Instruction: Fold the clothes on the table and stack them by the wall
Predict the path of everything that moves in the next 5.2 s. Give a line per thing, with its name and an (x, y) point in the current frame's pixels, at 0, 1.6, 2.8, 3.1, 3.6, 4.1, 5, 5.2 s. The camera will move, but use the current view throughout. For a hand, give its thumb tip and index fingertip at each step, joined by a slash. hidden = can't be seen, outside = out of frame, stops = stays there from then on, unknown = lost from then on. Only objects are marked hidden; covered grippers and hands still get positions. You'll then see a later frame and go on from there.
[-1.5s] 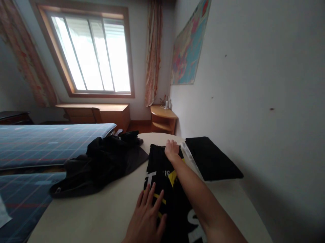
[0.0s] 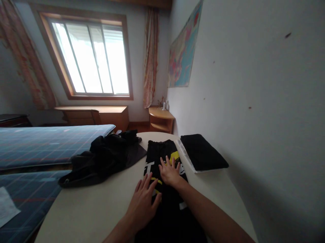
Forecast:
black T-shirt with white and yellow print: (166, 192) (168, 207) (171, 225) (172, 200) (167, 185) (166, 184) (166, 221) (166, 221)
right hand: (160, 166)/(161, 158) outside unknown

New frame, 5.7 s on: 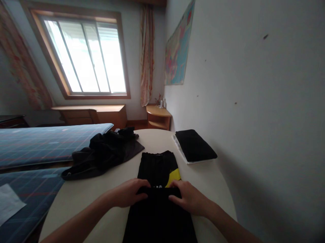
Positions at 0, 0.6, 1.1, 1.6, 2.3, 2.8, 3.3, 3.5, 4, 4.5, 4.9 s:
black T-shirt with white and yellow print: (159, 201) (159, 186) (159, 188) (160, 190) (158, 187) (158, 183) (158, 190) (157, 196) (156, 194) (158, 170) (156, 172)
left hand: (145, 197)/(150, 192) (149, 151)/(152, 149) (146, 153)/(149, 148) (156, 165)/(156, 156) (149, 195)/(152, 177) (146, 211)/(155, 206) (132, 221)/(149, 215) (128, 230)/(147, 226) (134, 216)/(144, 211) (143, 156)/(144, 160) (143, 163)/(140, 156)
right hand: (170, 197)/(169, 191) (169, 150)/(168, 151) (171, 152)/(166, 149) (161, 158)/(160, 153) (161, 201)/(160, 181) (163, 229)/(158, 193) (173, 229)/(160, 212) outside/(165, 219) (187, 218)/(177, 213) (175, 155)/(172, 160) (172, 163)/(173, 157)

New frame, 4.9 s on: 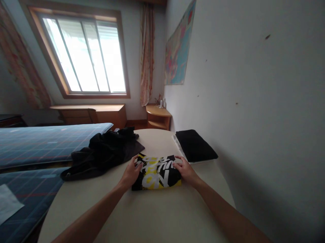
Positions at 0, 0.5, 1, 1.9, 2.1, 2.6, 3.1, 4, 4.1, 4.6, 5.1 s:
black T-shirt with white and yellow print: (157, 173) (158, 174) (156, 174) (156, 186) (156, 184) (154, 184) (161, 196) (167, 183) (168, 174) (184, 138) (194, 143)
left hand: (143, 163)/(140, 156) (141, 171)/(141, 161) (144, 189)/(153, 180) (144, 163)/(140, 162) (143, 169)/(141, 160) (142, 205)/(155, 194) (137, 186)/(147, 188) (153, 188)/(156, 173) (151, 187)/(153, 172) (151, 188)/(153, 174) (150, 189)/(153, 175)
right hand: (172, 163)/(173, 157) (174, 174)/(173, 161) (168, 193)/(161, 174) (171, 165)/(171, 162) (171, 171)/(171, 159) (156, 192)/(155, 175) (165, 171)/(168, 172) (167, 162)/(168, 160) (170, 156)/(170, 155) (183, 125)/(185, 124) (197, 134)/(199, 134)

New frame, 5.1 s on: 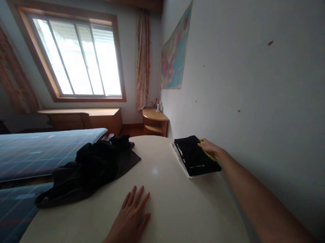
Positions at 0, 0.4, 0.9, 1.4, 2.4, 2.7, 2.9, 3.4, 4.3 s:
black T-shirt with gray logo: (96, 160) (96, 160) (96, 160) (96, 160) (101, 159) (119, 181) (122, 182) (129, 177) (126, 178)
right hand: (197, 143)/(199, 142) (192, 141)/(195, 137) (181, 148)/(185, 142) (157, 184)/(159, 172) (159, 183)/(161, 170) (162, 202)/(162, 169) (163, 194)/(159, 188) (173, 184)/(165, 167) (179, 168)/(175, 165)

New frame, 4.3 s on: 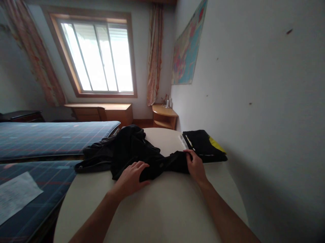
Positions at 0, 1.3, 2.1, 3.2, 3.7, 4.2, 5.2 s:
black T-shirt with gray logo: (141, 157) (158, 179) (161, 192) (153, 193) (154, 191) stops
left hand: (146, 178)/(149, 167) (154, 196)/(156, 193) (170, 219)/(168, 214) (134, 147)/(133, 142) (142, 166)/(140, 159) (134, 166)/(128, 157) (148, 174)/(148, 161)
right hand: (187, 153)/(183, 151) (168, 182)/(165, 165) (186, 175)/(171, 169) (177, 168)/(176, 161) (180, 161)/(175, 154) (170, 166)/(172, 158) (165, 172)/(167, 158)

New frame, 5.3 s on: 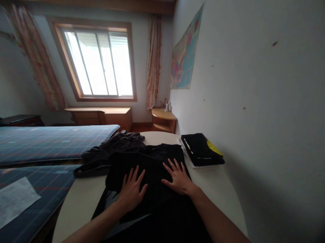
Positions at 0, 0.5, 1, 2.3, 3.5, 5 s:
black T-shirt with gray logo: (153, 196) (153, 200) (145, 201) (147, 203) (147, 205) (145, 206)
left hand: (145, 186)/(145, 172) (151, 178)/(151, 164) (132, 188)/(129, 175) (150, 176)/(150, 164) (153, 179)/(153, 167) (153, 178)/(155, 169)
right hand: (162, 181)/(163, 164) (169, 172)/(168, 164) (189, 165)/(187, 159) (169, 170)/(172, 161) (188, 171)/(181, 166) (161, 186)/(162, 170)

